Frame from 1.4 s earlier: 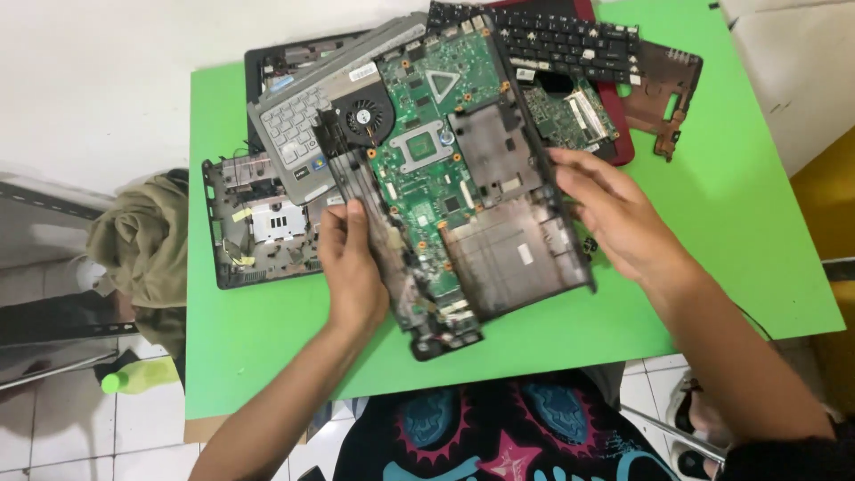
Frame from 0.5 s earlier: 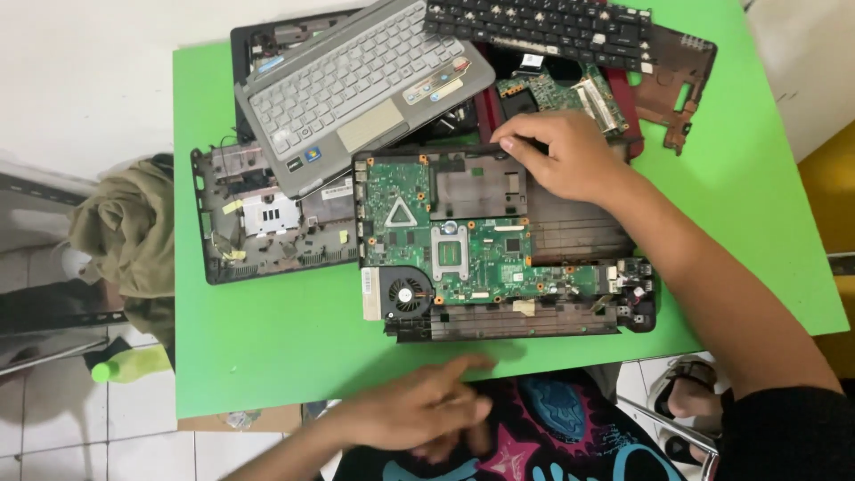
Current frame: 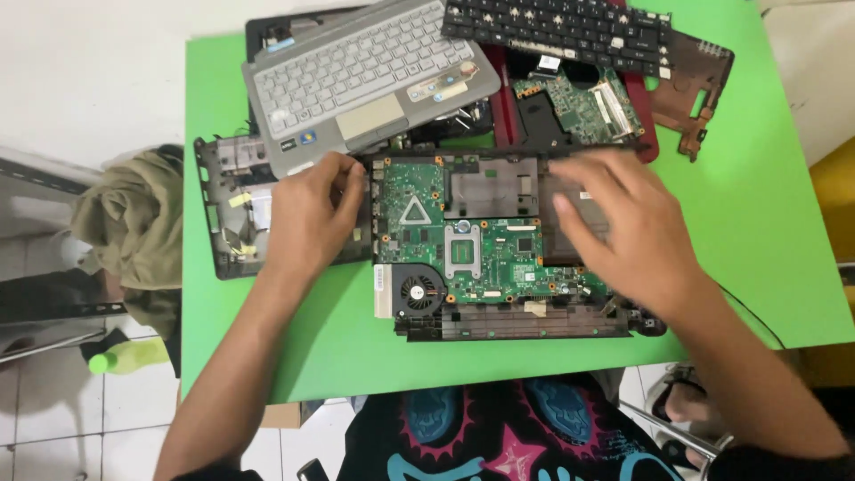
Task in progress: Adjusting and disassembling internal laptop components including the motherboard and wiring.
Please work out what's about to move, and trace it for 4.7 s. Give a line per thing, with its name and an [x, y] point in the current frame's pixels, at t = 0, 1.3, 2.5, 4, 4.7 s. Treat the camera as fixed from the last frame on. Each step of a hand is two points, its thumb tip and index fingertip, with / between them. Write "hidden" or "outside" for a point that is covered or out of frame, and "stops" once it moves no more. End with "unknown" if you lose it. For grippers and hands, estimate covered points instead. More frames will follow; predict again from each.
green motherboard with cooling fan: [470, 246] [471, 246] [480, 243] [487, 258] [491, 255]
left hand: [357, 171]/[354, 181] [373, 186]/[376, 170] [502, 159]/[495, 138] [457, 155]/[467, 162] [375, 194]/[409, 161]
right hand: [561, 198]/[555, 168] [523, 238]/[552, 242] [514, 235]/[559, 242] [533, 254]/[561, 244] [537, 244]/[568, 254]

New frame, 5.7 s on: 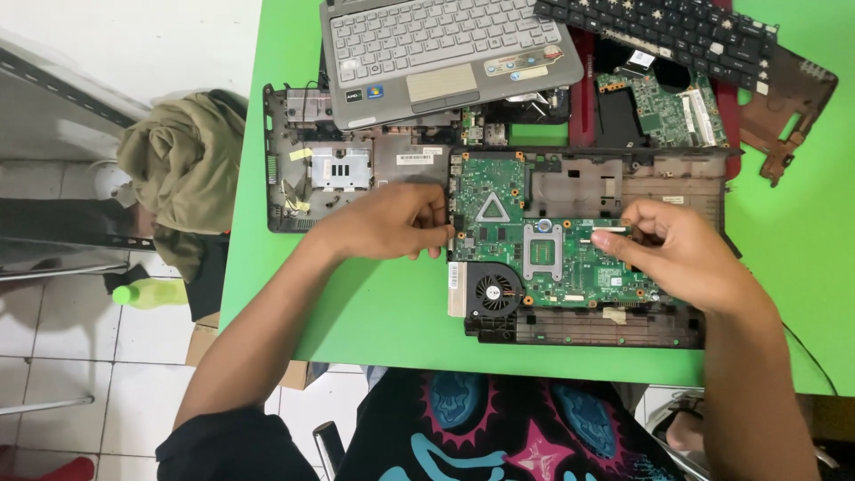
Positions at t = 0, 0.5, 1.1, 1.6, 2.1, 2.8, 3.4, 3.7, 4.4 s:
green motherboard with cooling fan: [550, 247] [551, 247] [550, 247] [552, 247] [552, 247] [553, 246] [557, 243] [579, 237] [581, 243]
left hand: [453, 235]/[438, 237] [450, 230]/[439, 239] [448, 228]/[439, 239] [454, 224]/[439, 242] [451, 230]/[440, 244] [541, 348]/[579, 335] [549, 357]/[579, 334] [549, 356]/[581, 333] [491, 235]/[504, 223]
right hand: [599, 238]/[627, 249] [598, 235]/[637, 248] [599, 236]/[641, 253] [599, 233]/[639, 253] [605, 316]/[610, 205] [607, 313]/[594, 256] [616, 301]/[608, 266] [632, 284]/[630, 266] [629, 291]/[640, 259]

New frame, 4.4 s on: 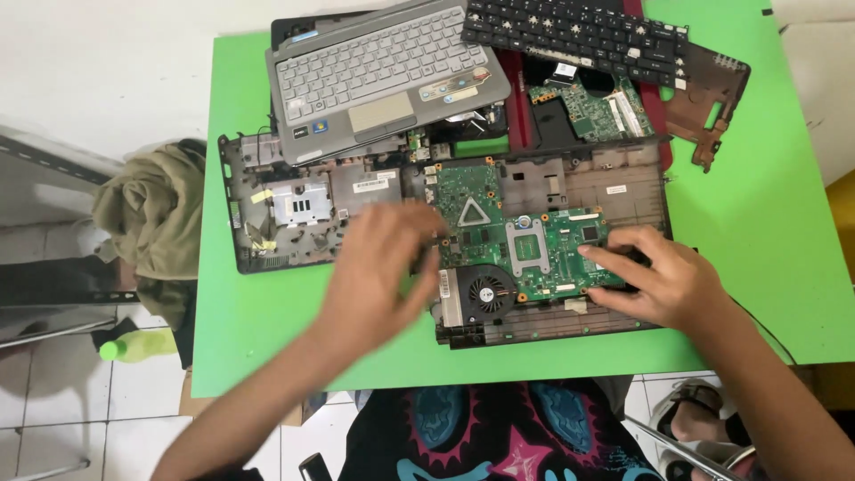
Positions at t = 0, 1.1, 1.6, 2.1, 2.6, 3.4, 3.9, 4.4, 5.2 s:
green motherboard with cooling fan: [534, 244] [719, 103] [770, 116] [572, 99] [497, 228] [500, 234] [494, 239] [488, 235] [490, 233]
small wire with white connector: hidden hidden hidden hidden hidden [644, 249] [650, 247] [654, 245] [663, 243]
left hand: [432, 247]/[442, 236] [448, 227]/[467, 201] [470, 252]/[486, 223] [418, 235]/[419, 235] [340, 215]/[334, 208] [619, 269]/[614, 223] [615, 265]/[615, 243] [609, 265]/[606, 248] [605, 258]/[622, 247]
right hand: [586, 285]/[589, 254] [746, 154]/[713, 167] [791, 138]/[750, 140] [652, 173]/[638, 193] [562, 249]/[549, 229] [660, 272]/[649, 246] [647, 251]/[653, 246] [653, 246]/[652, 241] [668, 241]/[665, 238]

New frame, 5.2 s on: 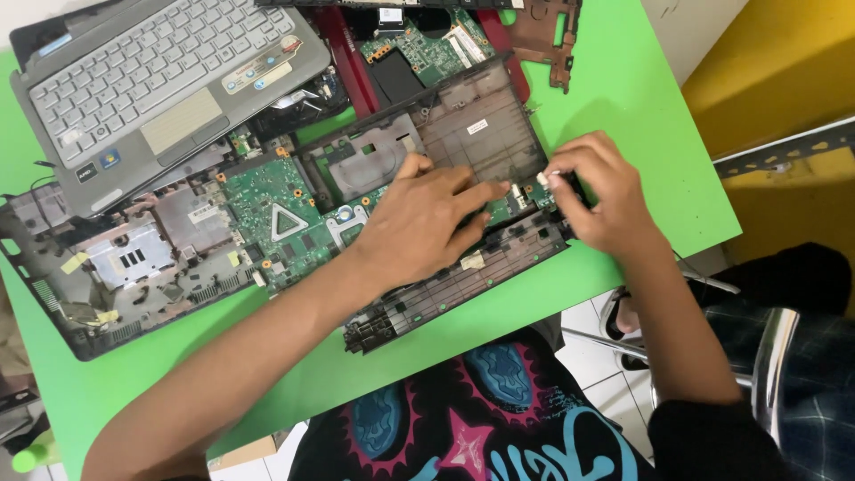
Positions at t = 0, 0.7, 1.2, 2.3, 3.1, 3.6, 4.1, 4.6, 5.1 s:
black laptop bottom case: [425, 206] [425, 206] [425, 206] [425, 206] [425, 206] [421, 208] [425, 193] [388, 232] [380, 272]
green motherboard with cooling fan: [354, 228] [341, 217] [316, 210] [36, 106] [155, 143] [167, 176] stops
small wire with white connector: [545, 179] [565, 172] [558, 189] stops
left hand: [486, 216]/[501, 199] [504, 210]/[508, 148] [457, 170]/[428, 93] [241, 49]/[161, 27] [300, 107]/[282, 36] [371, 170]/[358, 99] [358, 162]/[343, 107] [299, 238]/[275, 198] [418, 198]/[416, 156]
right hand: [548, 176]/[545, 174] [562, 168]/[558, 161] [564, 159]/[559, 150] [608, 137]/[573, 145] [577, 168]/[560, 160] [567, 163]/[553, 160] [583, 111]/[571, 114] [471, 98]/[464, 100] [448, 121]/[430, 129]

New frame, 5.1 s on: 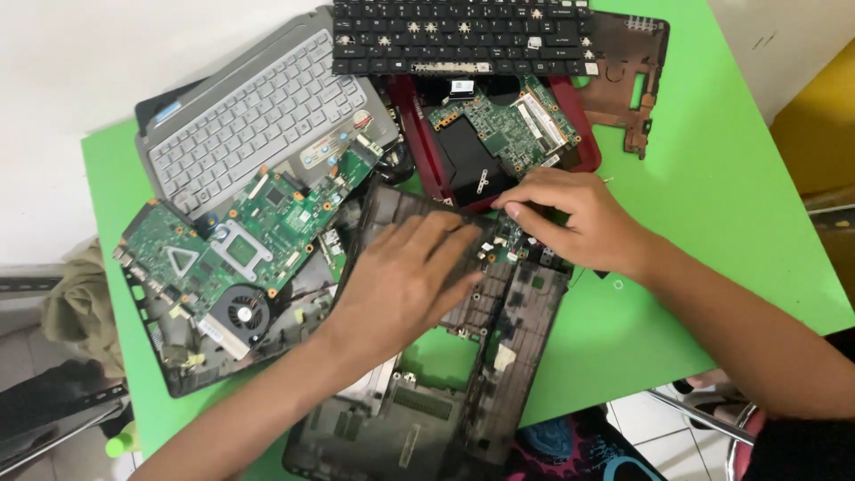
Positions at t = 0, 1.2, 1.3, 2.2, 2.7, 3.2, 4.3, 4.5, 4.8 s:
orange and black screwdriver: hidden [553, 198] [553, 198] [607, 113] [531, 183] [530, 176] [523, 185] [527, 179] [538, 165]
left hand: [473, 275]/[475, 235] [479, 258]/[483, 252] [480, 259]/[481, 250] [474, 273]/[518, 254] [486, 283]/[499, 274] stops
right hand: [510, 201]/[490, 207] [586, 148]/[576, 147] [576, 176]/[566, 174] [592, 125]/[586, 135] [512, 191]/[512, 178] [518, 184]/[523, 161] [506, 192]/[515, 183] [501, 192]/[522, 178] [511, 181]/[532, 166]

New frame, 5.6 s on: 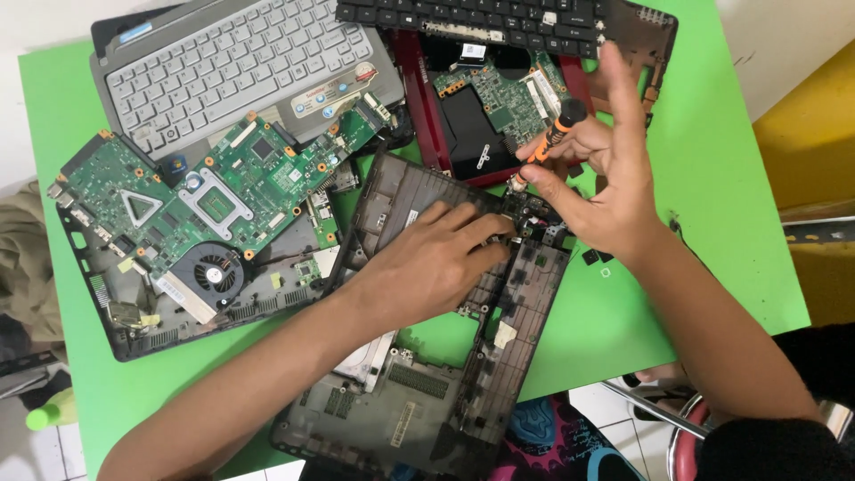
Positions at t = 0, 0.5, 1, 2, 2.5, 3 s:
orange and black screwdriver: [545, 146] [549, 159] [555, 158] [540, 158] [554, 155] [547, 166]
right hand: [526, 165]/[610, 59] [546, 162]/[574, 126] [552, 155]/[603, 135] [561, 156]/[576, 132] [573, 139]/[612, 121] [560, 153]/[601, 140]

